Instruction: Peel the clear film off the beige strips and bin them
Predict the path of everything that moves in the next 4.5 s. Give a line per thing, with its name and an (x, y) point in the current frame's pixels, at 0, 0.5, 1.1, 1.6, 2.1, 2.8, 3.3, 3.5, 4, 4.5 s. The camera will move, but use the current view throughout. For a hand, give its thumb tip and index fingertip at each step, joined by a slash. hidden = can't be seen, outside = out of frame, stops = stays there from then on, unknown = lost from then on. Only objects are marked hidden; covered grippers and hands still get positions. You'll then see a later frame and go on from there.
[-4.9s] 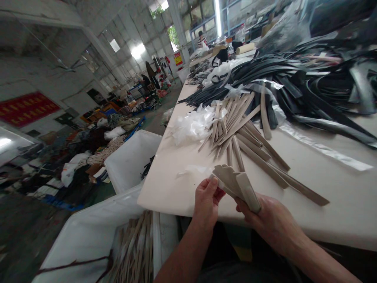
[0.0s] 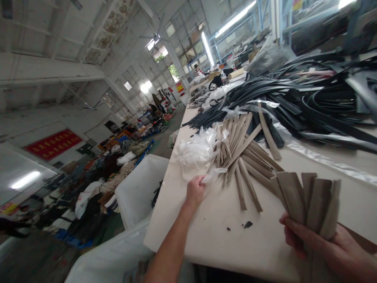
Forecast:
bunch of beige strips: (312, 216) (265, 217) (255, 222) (254, 222) (262, 220) (257, 222) (258, 230) (270, 240) (266, 246) (262, 248)
clear film sleeve: (213, 175) (220, 211) (220, 204) (221, 207) (229, 213) (229, 222) (230, 238) (207, 219) (208, 212) (203, 214)
left hand: (202, 183)/(208, 177) (205, 204)/(215, 197) (184, 197)/(185, 196) (236, 228)/(241, 235) (224, 224)/(223, 230) (238, 235)/(236, 231) (231, 236)/(235, 240) (212, 223)/(214, 225) (212, 216)/(214, 216) (210, 215)/(211, 215)
right hand: (287, 218)/(286, 234) (241, 219)/(237, 211) (232, 211)/(237, 221) (231, 216)/(238, 228) (237, 202)/(239, 208) (233, 218)/(239, 231) (241, 236)/(247, 249) (251, 248)/(257, 266) (253, 256)/(261, 274) (253, 254)/(261, 270)

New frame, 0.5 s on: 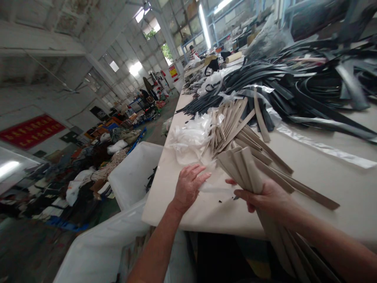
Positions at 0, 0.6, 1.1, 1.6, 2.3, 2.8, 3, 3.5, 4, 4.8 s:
bunch of beige strips: (254, 187) (245, 192) (244, 192) (250, 191) (247, 192) (248, 197) (257, 205) (252, 211) (249, 212) (246, 215)
clear film sleeve: (215, 186) (214, 181) (216, 182) (222, 187) (222, 194) (223, 206) (203, 192) (204, 186) (200, 188) (195, 193)
left hand: (201, 181)/(210, 174) (181, 177)/(182, 176) (228, 199)/(231, 205) (218, 196)/(216, 201) (230, 203)/(228, 201) (224, 204)/(226, 208) (208, 195)/(209, 197) (208, 189)/(209, 190) (206, 188)/(206, 189) (205, 194)/(207, 193)
right hand: (233, 190)/(229, 185) (225, 185)/(229, 193) (224, 189)/(230, 198) (230, 178)/(231, 183) (227, 191)/(230, 201) (234, 203)/(237, 214) (241, 212)/(244, 226) (242, 218)/(247, 232) (241, 217)/(247, 229) (242, 221)/(243, 228)

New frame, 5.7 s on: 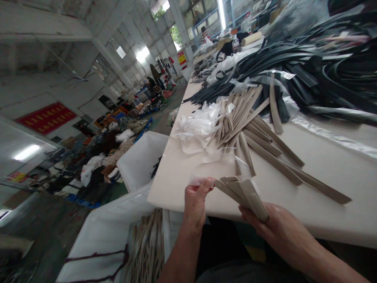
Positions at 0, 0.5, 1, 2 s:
bunch of beige strips: (253, 203) (251, 205) (257, 206) (244, 198)
clear film sleeve: (200, 181) (201, 181) (190, 185) (207, 184)
beige strip: hidden hidden (225, 200) (207, 184)
left hand: (210, 180)/(211, 181) (212, 183)/(214, 182) (204, 188)/(204, 187) (210, 184)/(215, 185)
right hand: (243, 208)/(250, 222) (244, 209)/(248, 219) (243, 214)/(247, 229) (230, 202)/(237, 217)

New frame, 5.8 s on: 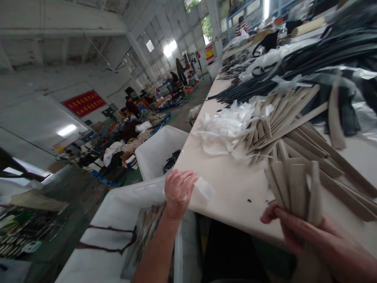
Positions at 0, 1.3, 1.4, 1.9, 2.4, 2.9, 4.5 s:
bunch of beige strips: (300, 204) (309, 222) (317, 227) (305, 234) (296, 229) (299, 230) (276, 219)
clear film sleeve: (201, 187) (165, 159) (176, 164) (226, 182) (223, 182) (217, 176) (245, 213)
beige strip: hidden hidden hidden hidden hidden (251, 212) (228, 198)
left hand: (191, 181)/(198, 176) (171, 157)/(171, 160) (181, 160)/(181, 165) (235, 187)/(235, 187) (232, 189)/(234, 190) (230, 191)/(231, 192) (239, 202)/(243, 201)
right hand: (277, 206)/(265, 217) (281, 220)/(279, 237) (291, 228)/(288, 246) (285, 234)/(291, 257) (282, 233)/(287, 253) (275, 231)/(282, 252) (259, 221)/(266, 241)

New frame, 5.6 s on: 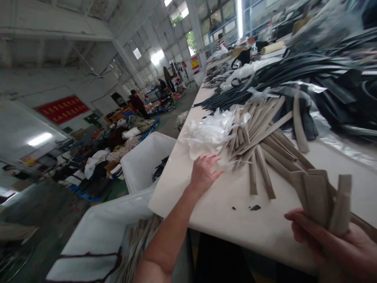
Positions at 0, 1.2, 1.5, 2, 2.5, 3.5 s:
bunch of beige strips: (323, 212) (275, 214) (310, 230) (295, 235) (291, 233) hidden
clear film sleeve: (225, 164) (245, 206) (234, 192) (240, 188) (238, 188) (247, 206)
left hand: (221, 170)/(222, 159) (255, 217)/(262, 219) (242, 199)/(243, 203) (243, 191)/(244, 194) (245, 194)/(244, 193) (241, 201)/(242, 196)
right hand: (293, 213)/(286, 223) (257, 219)/(271, 239) (283, 231)/(274, 238) (277, 238)/(289, 268) (274, 237)/(287, 267) unknown

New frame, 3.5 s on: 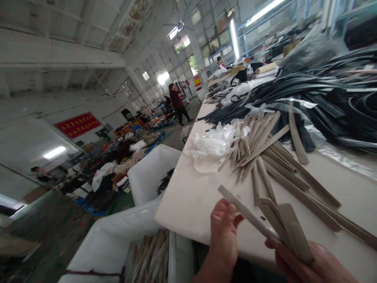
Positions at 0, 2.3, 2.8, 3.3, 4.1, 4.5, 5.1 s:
bunch of beige strips: hidden hidden hidden (350, 241) (303, 238) (306, 238) (317, 261)
clear film sleeve: hidden hidden hidden (212, 183) (234, 203) (250, 218) (259, 237)
left hand: (241, 209)/(243, 205) (181, 174)/(183, 174) (206, 158)/(196, 149) (206, 172)/(205, 169) (241, 215)/(252, 218) (227, 207)/(228, 201) (236, 215)/(239, 218)

